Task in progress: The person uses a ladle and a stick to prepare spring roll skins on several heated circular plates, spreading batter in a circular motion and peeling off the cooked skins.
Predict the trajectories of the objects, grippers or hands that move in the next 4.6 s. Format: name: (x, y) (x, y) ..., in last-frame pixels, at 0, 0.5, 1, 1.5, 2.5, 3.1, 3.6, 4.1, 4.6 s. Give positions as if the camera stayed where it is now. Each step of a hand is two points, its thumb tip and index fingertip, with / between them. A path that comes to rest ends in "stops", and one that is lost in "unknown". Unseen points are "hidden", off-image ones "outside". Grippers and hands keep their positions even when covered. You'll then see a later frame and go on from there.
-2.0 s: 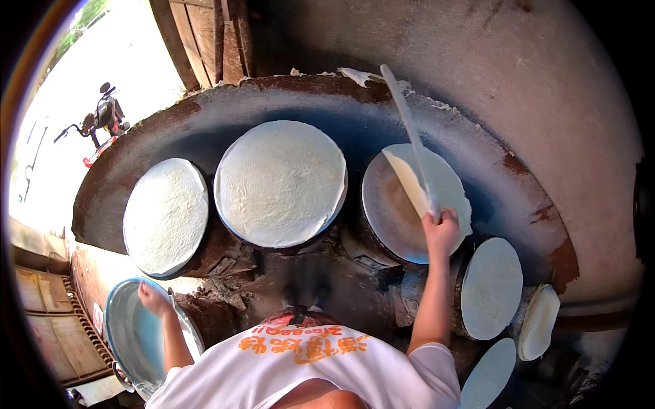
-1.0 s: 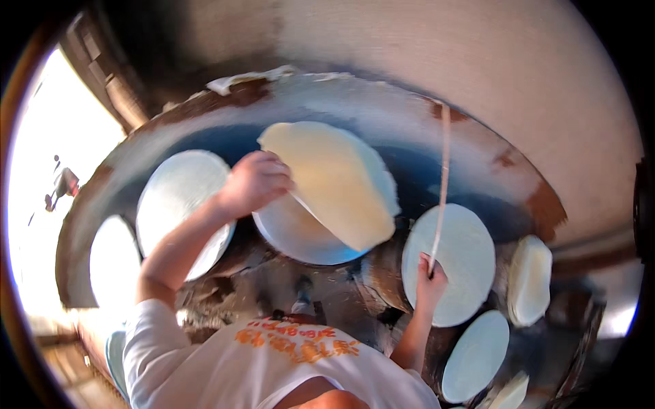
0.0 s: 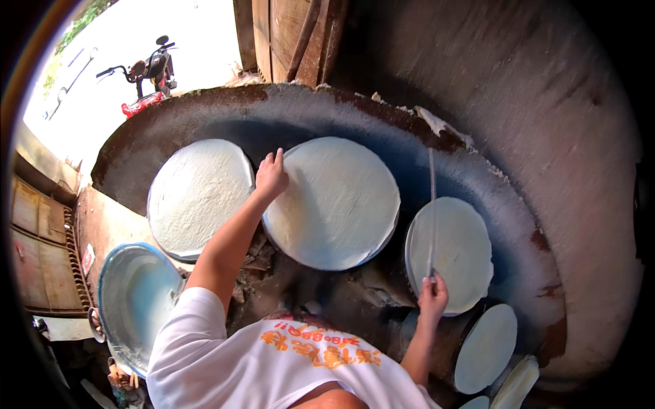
long flat wooden stick: (433, 220) (449, 172) (456, 186) (515, 216) (488, 230) (551, 354) hidden outside (521, 359)
thin round spring roll skin: (333, 202) (334, 204) (364, 200) (433, 255) (427, 252) (514, 315) (543, 397) (511, 389) (518, 393)
left hand: (280, 172)/(279, 149) (290, 154)/(290, 159) (332, 174)/(330, 170) (409, 260)/(425, 260) (445, 193)/(443, 190) (557, 295)/(558, 288) (555, 386)/(557, 385) (517, 375)/(520, 377) (434, 355)/(442, 345)
right hand: (426, 280)/(430, 273) (440, 242)/(447, 233) (428, 249)/(432, 247) (456, 243)/(470, 235) (483, 265)/(487, 267) (508, 370)/(507, 380) outside outside (489, 390)/(492, 387)

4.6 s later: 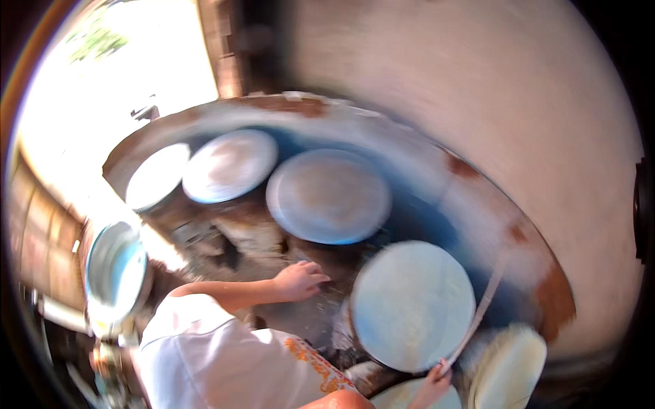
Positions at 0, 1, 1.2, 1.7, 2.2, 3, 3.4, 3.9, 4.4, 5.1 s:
long flat wooden stick: (479, 312) (189, 164) (199, 158) (197, 148) (222, 106) (510, 372) outside outside (414, 303) (131, 247)
metal ladle: (138, 246) (138, 246) (138, 246) (138, 246) (138, 246) hidden hidden hidden hidden (136, 274)
thin round spring roll skin: (157, 176) (134, 160) (128, 149) (139, 153) (153, 157) (386, 335) (538, 375) (511, 374) stops
left hand: (316, 290)/(326, 280) (137, 208)/(137, 206) (132, 196)/(134, 192) (130, 170)/(123, 160) (146, 197)/(143, 185) (401, 270)/(434, 263) (520, 354)/(522, 357) (457, 343)/(463, 345) (230, 320)/(227, 305) (150, 283)/(147, 284)
right hand: (436, 362)/(445, 358) (208, 187)/(211, 180) (217, 185)/(219, 180) (210, 174)/(212, 169) (206, 150)/(212, 144) (442, 386)/(450, 393) outside outside (356, 346)/(359, 337) (150, 248)/(147, 245)

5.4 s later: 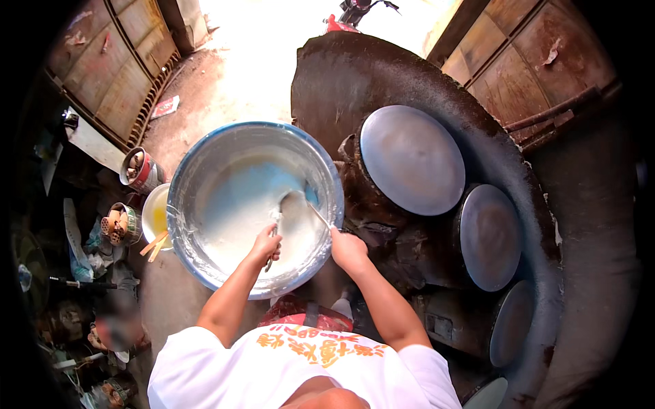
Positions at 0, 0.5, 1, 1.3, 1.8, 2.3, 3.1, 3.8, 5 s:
long flat wooden stick: (321, 218) (313, 236) (323, 238) (358, 100) (357, 219) (511, 306) (484, 369) (517, 350) (522, 325)
metal ladle: (277, 223) (292, 212) (297, 210) hidden (235, 168) (557, 374) (528, 376) (542, 330) (557, 364)
left hand: (280, 238)/(276, 224) (302, 232)/(298, 221) (280, 207)/(273, 230) (181, 68)/(175, 133) (245, 188)/(263, 170) (527, 318)/(521, 329) (511, 360)/(514, 355) (514, 315)/(524, 311) (520, 337)/(525, 333)
right hand: (338, 238)/(336, 237) (326, 262)/(327, 247) (336, 273)/(334, 249) (378, 205)/(371, 152) (357, 278)/(349, 254) (466, 336)/(480, 329) (466, 369)/(473, 371) (491, 365)/(499, 363) (507, 344)/(513, 338)

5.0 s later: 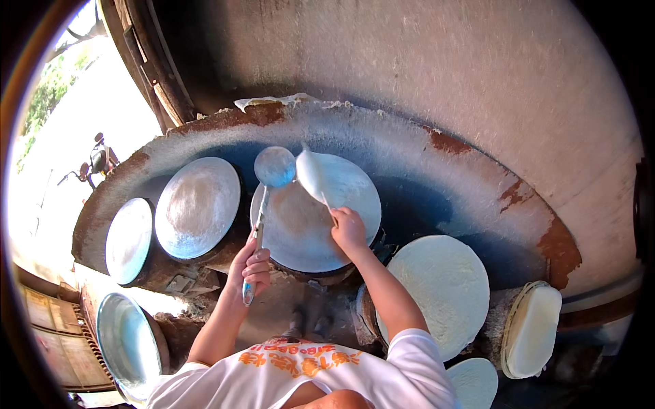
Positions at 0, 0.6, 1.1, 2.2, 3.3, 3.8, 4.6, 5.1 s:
long flat wooden stick: (321, 192) (303, 202) (350, 213) (260, 243) (335, 257) (377, 264) (320, 277) (293, 247)
metal ladle: (262, 210) (229, 204) (230, 216) (207, 224) (216, 240) (278, 233) (287, 250) (194, 228)
left hand: (252, 240)/(259, 224) (239, 244)/(226, 222) (239, 250)/(226, 229) (201, 261)/(206, 234) (206, 280)/(213, 246) (254, 268)/(268, 239) (296, 256)/(290, 257) (185, 230)/(176, 245)
right hand: (339, 224)/(335, 212) (345, 231)/(335, 222) (353, 221)/(344, 212) (266, 262)/(270, 254) (323, 282)/(329, 272) (353, 307)/(361, 297) (314, 301)/(320, 292) (313, 294)/(322, 284)

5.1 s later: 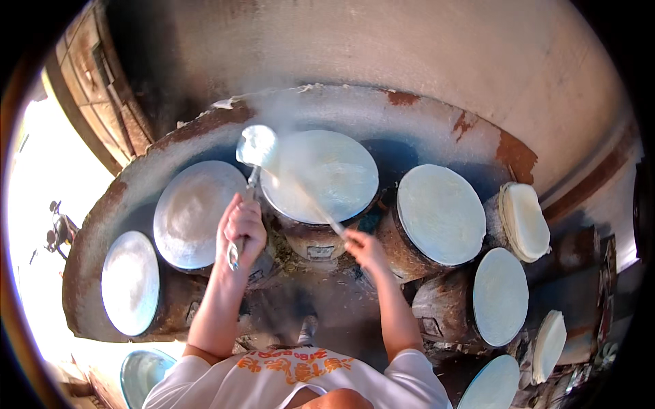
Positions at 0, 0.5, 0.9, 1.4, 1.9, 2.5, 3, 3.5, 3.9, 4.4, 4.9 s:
long flat wooden stick: (317, 208) (303, 228) (243, 210) (235, 199) (215, 192) (204, 190) (201, 207) (192, 212) (193, 219) (188, 210) (228, 216)
metal ladle: (251, 186) (210, 198) (213, 200) (189, 193) (147, 215) (88, 196) (100, 176) (85, 229) (114, 264) (158, 268) (186, 278)
left hand: (237, 195)/(233, 212) (205, 206)/(203, 219) (214, 210)/(214, 198) (194, 219)/(187, 200) (153, 233)/(152, 221) (103, 326)/(102, 281) (109, 268)/(128, 260) (122, 258)/(102, 254) (145, 280)/(128, 278) (186, 295)/(169, 289) (217, 307)/(197, 295)
right hand: (351, 241)/(353, 231) (314, 263)/(318, 249) (248, 239)/(250, 222) (247, 242)/(243, 227) (241, 225)/(236, 214) (233, 212)/(225, 205) (243, 229)/(230, 222) (228, 208)/(219, 207) (233, 202)/(223, 203) (232, 195)/(220, 197) (269, 210)/(256, 208)

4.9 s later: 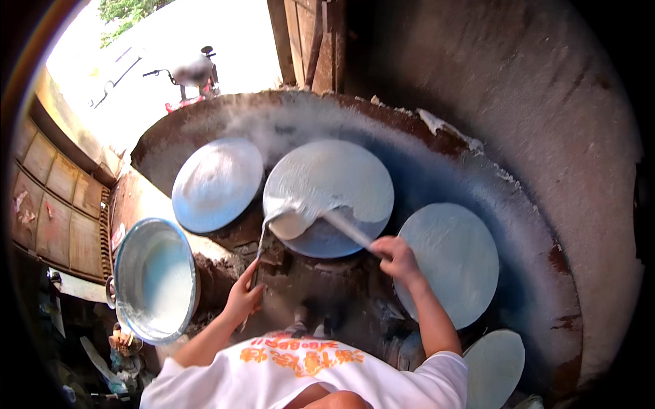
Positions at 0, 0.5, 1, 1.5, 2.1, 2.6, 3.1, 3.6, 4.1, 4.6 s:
long flat wooden stick: (346, 228) (262, 221) (312, 245) (334, 243) (366, 238) (360, 227) (347, 228) (327, 236) (298, 224) (250, 186)
metal ladle: (262, 240) (213, 209) (175, 219) (204, 216) (285, 212) (317, 208) (296, 201) (276, 224) (216, 180) (220, 173)
left hand: (264, 287)/(258, 260) (214, 257)/(211, 225) (177, 269)/(177, 238) (201, 267)/(201, 235) (271, 258)/(275, 225) (303, 224)/(313, 207) (300, 205)/(296, 205) (267, 227)/(254, 241) (211, 179)/(200, 193) (221, 188)/(224, 175)
right hand: (383, 257)/(374, 246) (263, 241)/(267, 236) (291, 257)/(296, 254) (319, 266)/(323, 257) (364, 280)/(367, 270) (360, 273)/(369, 262) (357, 281)/(363, 269) (323, 265)/(333, 254) (289, 261)/(298, 249) (247, 225)/(250, 214)

